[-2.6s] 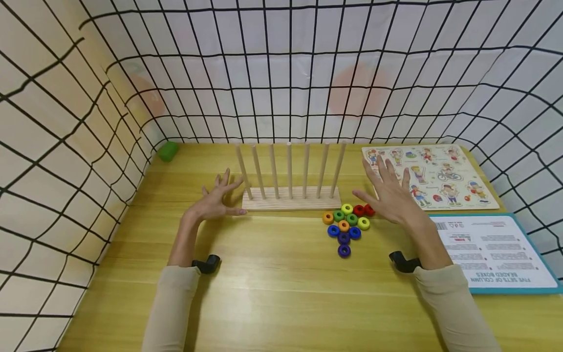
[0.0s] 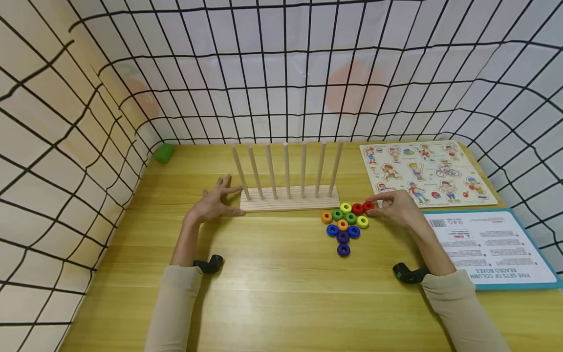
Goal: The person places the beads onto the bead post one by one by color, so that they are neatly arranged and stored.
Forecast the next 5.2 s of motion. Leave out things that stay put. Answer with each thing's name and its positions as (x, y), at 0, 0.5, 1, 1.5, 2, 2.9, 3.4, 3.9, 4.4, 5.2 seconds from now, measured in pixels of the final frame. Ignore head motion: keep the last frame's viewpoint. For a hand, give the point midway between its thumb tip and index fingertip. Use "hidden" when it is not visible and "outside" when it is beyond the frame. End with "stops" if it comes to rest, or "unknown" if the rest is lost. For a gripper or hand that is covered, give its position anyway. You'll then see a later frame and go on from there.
red bead: (369, 206) (365, 183) (351, 138) (342, 131) (265, 134) (231, 142) (247, 197) stops
right hand: (371, 206) (367, 182) (350, 138) (340, 129) (265, 131) (228, 140) (231, 141) (303, 160) (357, 189) (360, 207)

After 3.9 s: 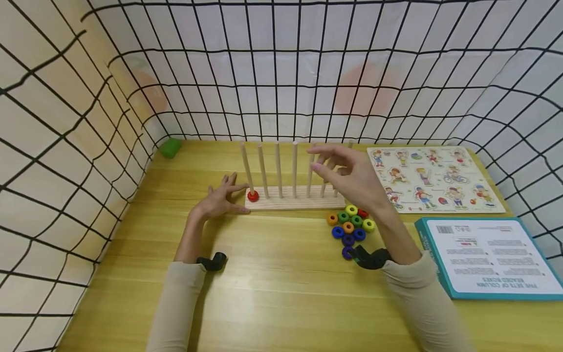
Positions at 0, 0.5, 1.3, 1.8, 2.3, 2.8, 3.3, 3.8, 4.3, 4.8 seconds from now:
red bead: (362, 213) (362, 213) (363, 211) (364, 210) (368, 195) (375, 169) (315, 142) (243, 135) (242, 144) (255, 189)
right hand: (314, 161) (366, 192) (367, 210) (366, 209) (371, 194) (378, 168) (315, 143) (246, 136) (242, 146) (245, 142)

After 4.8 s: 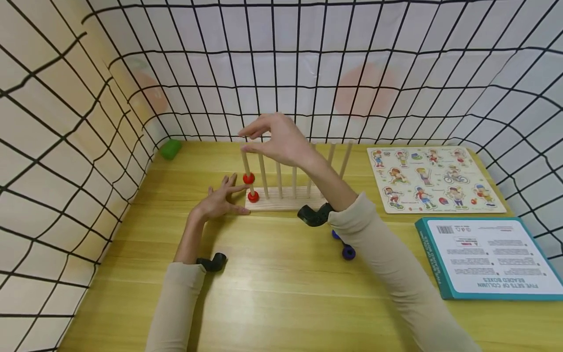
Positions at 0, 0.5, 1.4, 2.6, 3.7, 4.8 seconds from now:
yellow bead: (352, 210) (352, 210) (352, 210) (352, 210) (354, 212) (325, 151)
right hand: (245, 143) (326, 131) (367, 206) (360, 219) (356, 211) (328, 152)

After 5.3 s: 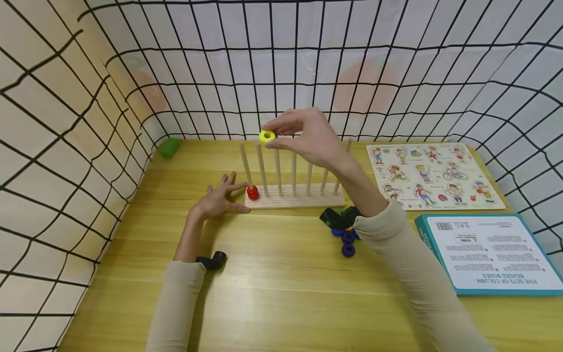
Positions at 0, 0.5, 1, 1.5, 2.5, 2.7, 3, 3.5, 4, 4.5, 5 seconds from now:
yellow bead: (267, 137) (258, 142) (257, 143) (267, 195) stops
yellow bead: (373, 226) (373, 226) (373, 226) (373, 226) (373, 226) (373, 226) (376, 226) (375, 224) (375, 223) (376, 208) (372, 178)
right hand: (270, 139) (259, 144) (258, 146) (278, 138) (380, 214) (377, 222) (377, 224) (376, 223) (375, 222) (378, 207) (376, 177)

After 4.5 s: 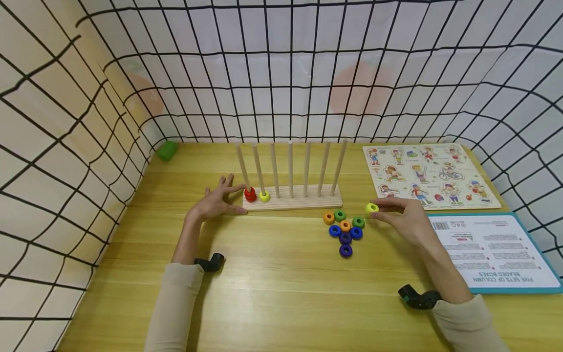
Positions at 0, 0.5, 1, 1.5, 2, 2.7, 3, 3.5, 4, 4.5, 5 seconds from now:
yellow bead: (372, 208) (368, 178) (307, 146) (255, 139) (254, 144) (264, 192) stops
right hand: (374, 207) (372, 177) (310, 147) (257, 141) (255, 146) (328, 130) (362, 146) (373, 181) (365, 216) (359, 221) (359, 222)

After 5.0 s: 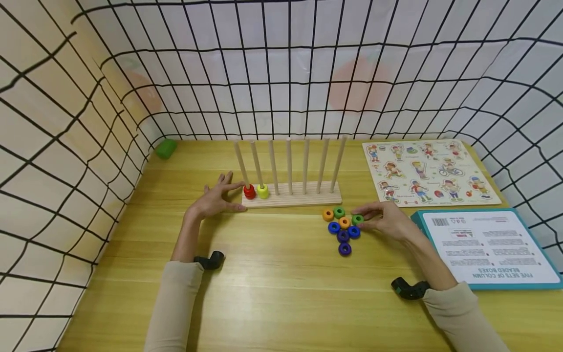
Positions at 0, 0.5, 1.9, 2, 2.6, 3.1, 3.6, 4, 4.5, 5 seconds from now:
green bead: (358, 219) (360, 216) (277, 133) (271, 134) (270, 139) (271, 141) (277, 193) stops
right hand: (358, 219) (362, 215) (281, 133) (273, 134) (271, 139) (271, 141) (298, 125) (365, 132) (357, 195) (345, 211)

